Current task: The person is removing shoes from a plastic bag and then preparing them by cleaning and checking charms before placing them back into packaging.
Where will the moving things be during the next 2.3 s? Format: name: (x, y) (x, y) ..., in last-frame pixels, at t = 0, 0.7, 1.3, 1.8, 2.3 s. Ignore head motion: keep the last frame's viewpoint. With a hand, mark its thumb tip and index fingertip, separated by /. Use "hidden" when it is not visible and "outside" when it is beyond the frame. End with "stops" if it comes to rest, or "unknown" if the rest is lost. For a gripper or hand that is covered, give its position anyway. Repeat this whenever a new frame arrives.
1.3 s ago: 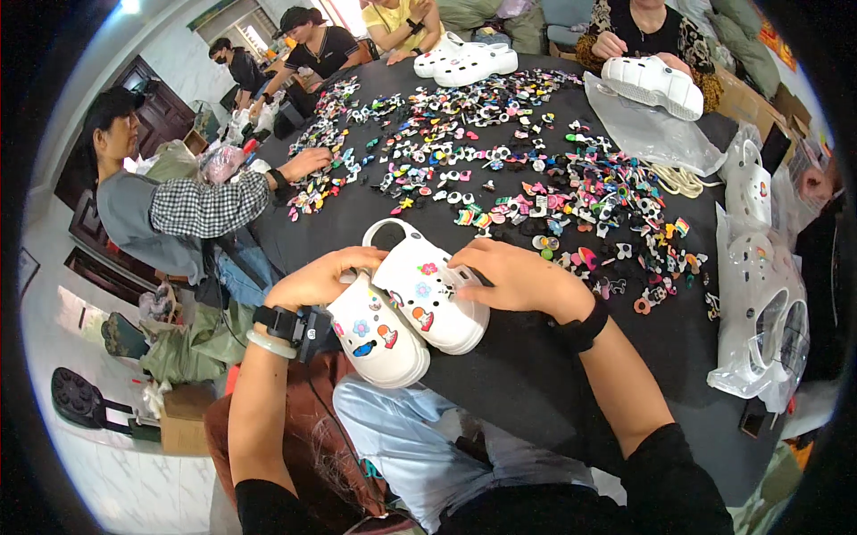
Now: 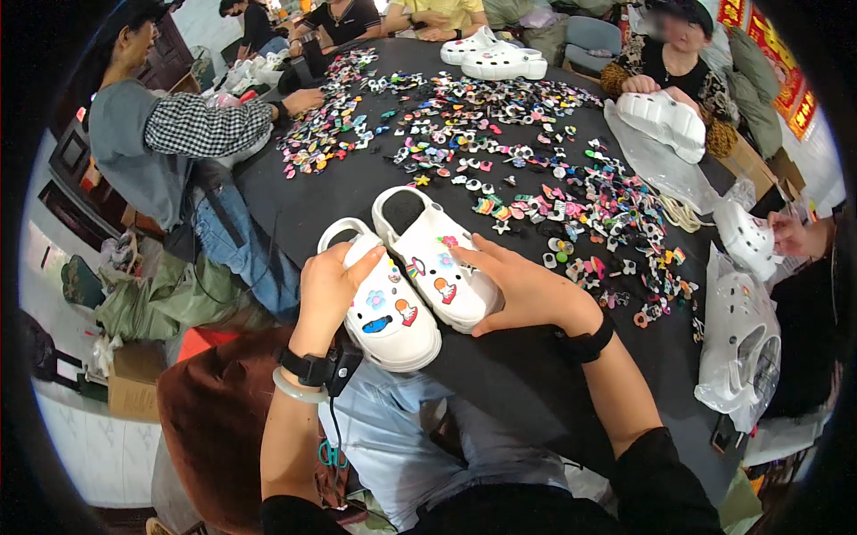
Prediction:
right hand: (480, 334)/(457, 249) (562, 396)/(552, 351) (576, 277)/(577, 266) (590, 302)/(589, 296) (571, 267)/(560, 251)

